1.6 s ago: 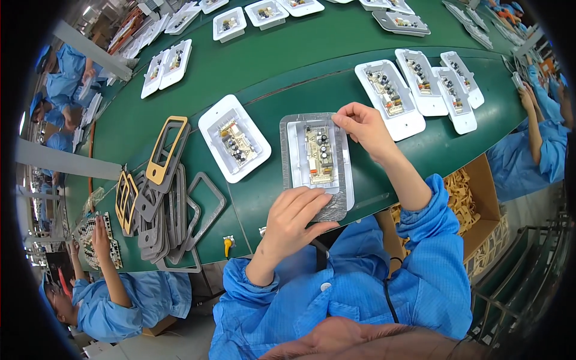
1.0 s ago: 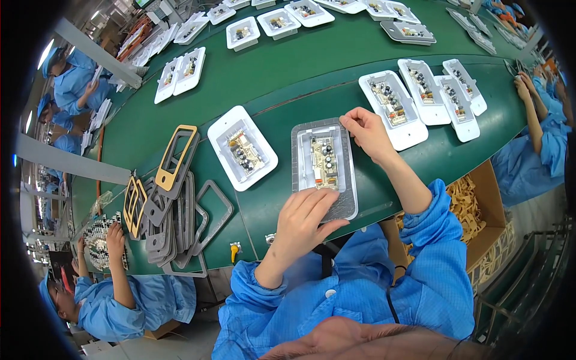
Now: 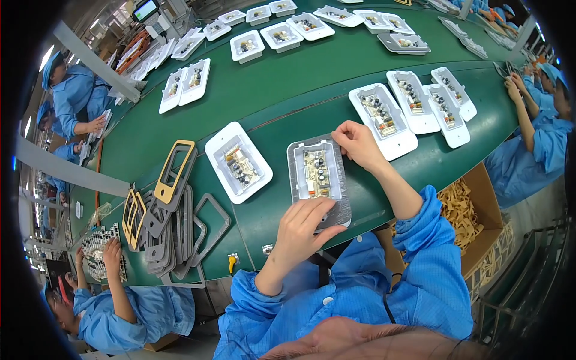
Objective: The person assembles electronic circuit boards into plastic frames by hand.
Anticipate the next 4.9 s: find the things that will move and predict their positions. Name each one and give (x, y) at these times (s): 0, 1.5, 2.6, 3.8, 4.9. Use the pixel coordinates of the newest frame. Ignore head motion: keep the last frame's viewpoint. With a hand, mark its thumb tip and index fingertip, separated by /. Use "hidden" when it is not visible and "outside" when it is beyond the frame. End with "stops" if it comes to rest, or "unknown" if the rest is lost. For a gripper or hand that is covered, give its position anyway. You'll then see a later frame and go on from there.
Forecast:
white plastic housing with circuit board: (320, 180) (319, 182) (320, 182) (328, 58) (328, 58)
gray foam gasket: (320, 182) (319, 185) (320, 183) (328, 58) (328, 58)
gray foam gasket: (175, 171) (175, 171) (175, 171) (174, 178) (299, 178)
left hand: (340, 230)/(330, 204) (339, 232)/(330, 214) (316, 167)/(292, 139) (179, 203)/(177, 184) (324, 248)/(316, 231)
right hand: (333, 134)/(336, 139) (343, 206)/(350, 210) (331, 134)/(329, 141) (332, 136)/(329, 132) (310, 237)/(322, 228)

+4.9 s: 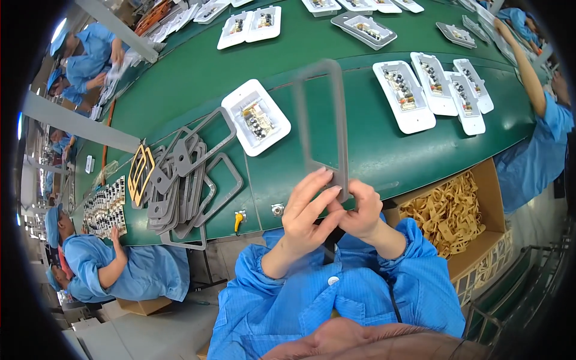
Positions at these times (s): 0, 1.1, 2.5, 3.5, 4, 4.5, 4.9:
white plastic housing with circuit board: (403, 94) (403, 94) (402, 94) (348, 142) stops
gray foam gasket: (322, 130) (353, 151) (307, 156) (336, 143) (339, 144) stops
left hand: (339, 208)/(333, 187) (328, 213)/(326, 200) (235, 178)/(269, 164) (345, 212)/(342, 176) (349, 202)/(349, 171) (354, 195)/(350, 165) (356, 193)/(351, 164)
right hand: (325, 195)/(339, 186) (332, 211)/(336, 205) (411, 136)/(409, 109) (376, 99)/(379, 96) (363, 99)/(364, 101) stops

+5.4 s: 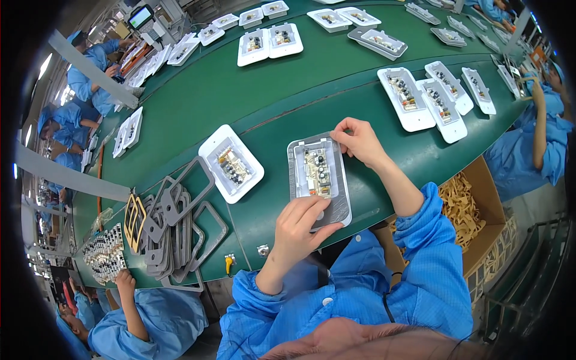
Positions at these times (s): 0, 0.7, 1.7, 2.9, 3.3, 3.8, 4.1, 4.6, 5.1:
white plastic housing with circuit board: (320, 180) (318, 183) (321, 179) (311, 188) (313, 188) (327, 66) stops
gray foam gasket: (320, 181) (318, 189) (321, 181) (309, 190) (312, 189) (327, 66) stops
gray foam gasket: (188, 190) (188, 190) (188, 190) (188, 190) (192, 189) (166, 170) (269, 181) (329, 175) (298, 189)
yellow backing paper: hidden hidden hidden hidden hidden (163, 173) (268, 185) (328, 178) (297, 197)
left hand: (338, 227)/(327, 202) (339, 231)/(333, 210) (340, 230)/(330, 210) (336, 260)/(346, 249) (192, 213)/(177, 195) (178, 207)/(172, 199) (272, 212)/(272, 202) (300, 219)/(302, 210) (304, 236)/(302, 236)
right hand: (332, 134)/(336, 137) (330, 141)/(337, 143) (348, 211)/(351, 216) (340, 132)/(338, 136) (340, 128)/(339, 138) (337, 133)/(339, 111) (295, 238)/(289, 229) (311, 221)/(314, 216) (304, 245)/(310, 238)

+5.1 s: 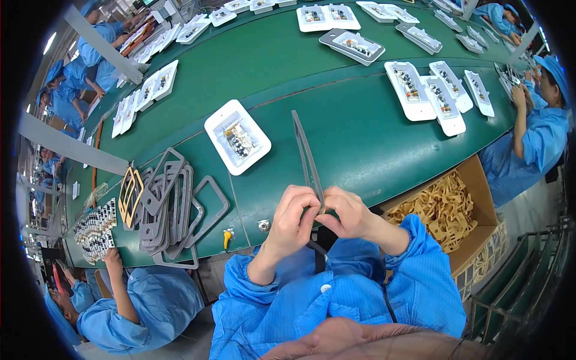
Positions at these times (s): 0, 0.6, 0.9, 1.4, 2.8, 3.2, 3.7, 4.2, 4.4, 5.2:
gray foam gasket: (308, 162) (329, 166) (335, 187) (275, 171) (249, 226) (242, 182) (267, 176) (295, 176) (299, 174) (308, 169)
yellow backing paper: (311, 165) (329, 172) (367, 195) hidden hidden hidden hidden hidden hidden hidden
white plastic housing with circuit board: (313, 18) (313, 18) (313, 18) (313, 18) (265, 49) (325, 101) (319, 156) (311, 164) stops
white plastic housing with circuit board: (343, 17) (343, 17) (343, 17) (343, 17) (299, 37) (367, 95) (378, 100) stops
left hand: (315, 205)/(315, 203) (310, 212)/(312, 190) (288, 190)/(305, 182) (215, 197)/(238, 181) (241, 240)/(240, 234) (252, 239)/(233, 212) (296, 246)/(266, 212) (318, 233)/(304, 201) (323, 228)/(309, 198) (329, 217)/(318, 186)
right hand: (314, 215)/(322, 206) (325, 211)/(323, 207) (384, 208)/(378, 206) (454, 203)/(463, 198) (289, 62)/(280, 54) (358, 130)/(348, 113) (340, 193)/(335, 172) (336, 126)/(336, 125) (319, 117)/(323, 126) (321, 118)/(324, 122)

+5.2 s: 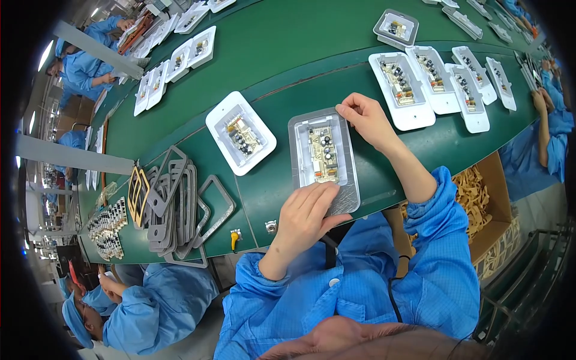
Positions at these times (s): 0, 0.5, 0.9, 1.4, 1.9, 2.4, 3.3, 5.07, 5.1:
gray foam gasket: (324, 162) (325, 161) (326, 164) (324, 164) (324, 163) (322, 169) (325, 167) (308, 39) (308, 39)
white plastic housing with circuit board: (325, 161) (325, 160) (326, 161) (324, 161) (324, 159) (322, 164) (326, 166) (309, 40) (309, 40)
gray foam gasket: (167, 180) (167, 180) (167, 180) (167, 180) (167, 180) (167, 180) (167, 180) (323, 155) (324, 155)
left hand: (345, 219)/(334, 188) (345, 214)/(332, 183) (347, 216)/(333, 182) (350, 215)/(342, 184) (347, 213)/(341, 185) (344, 217)/(337, 190) (316, 147)/(289, 118) (302, 206)/(303, 196) (303, 206)/(304, 197)
right hand: (337, 107)/(341, 112) (334, 104)/(339, 109) (335, 109)/(341, 112) (336, 111)/(342, 116) (339, 110)/(349, 111) (350, 196)/(361, 198) (342, 107)/(342, 116) (312, 208)/(318, 203) (312, 208)/(318, 203)

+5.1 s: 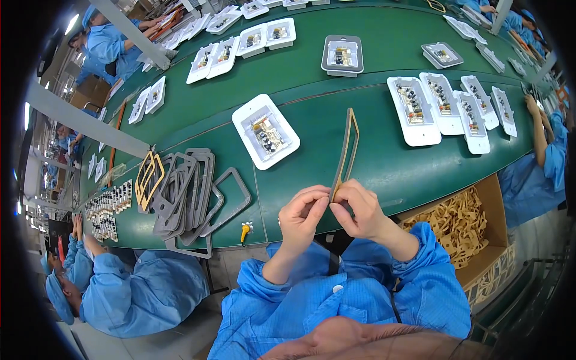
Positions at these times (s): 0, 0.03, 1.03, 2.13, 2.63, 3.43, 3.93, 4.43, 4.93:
gray foam gasket: (345, 157) (345, 158) (338, 159) (207, 205) (216, 198) (321, 165) (334, 163) (338, 162) (340, 161)
white plastic housing with circuit board: (265, 131) (265, 131) (265, 131) (261, 133) (306, 125) (341, 163) stops
left hand: (322, 203)/(323, 193) (322, 202)/(324, 193) (333, 208)/(329, 189) (176, 272)/(190, 231) (187, 263)/(199, 225) (337, 223)/(327, 190) (348, 219)/(343, 188) (352, 214)/(346, 182) (355, 211)/(348, 180)
right hand: (331, 204)/(338, 199) (331, 204)/(338, 199) (336, 206)/(337, 202) (275, 137)/(259, 132) (293, 111)/(302, 98) (352, 112)/(355, 116) (356, 112)/(356, 121) (352, 116)/(354, 120) (351, 115)/(353, 120)

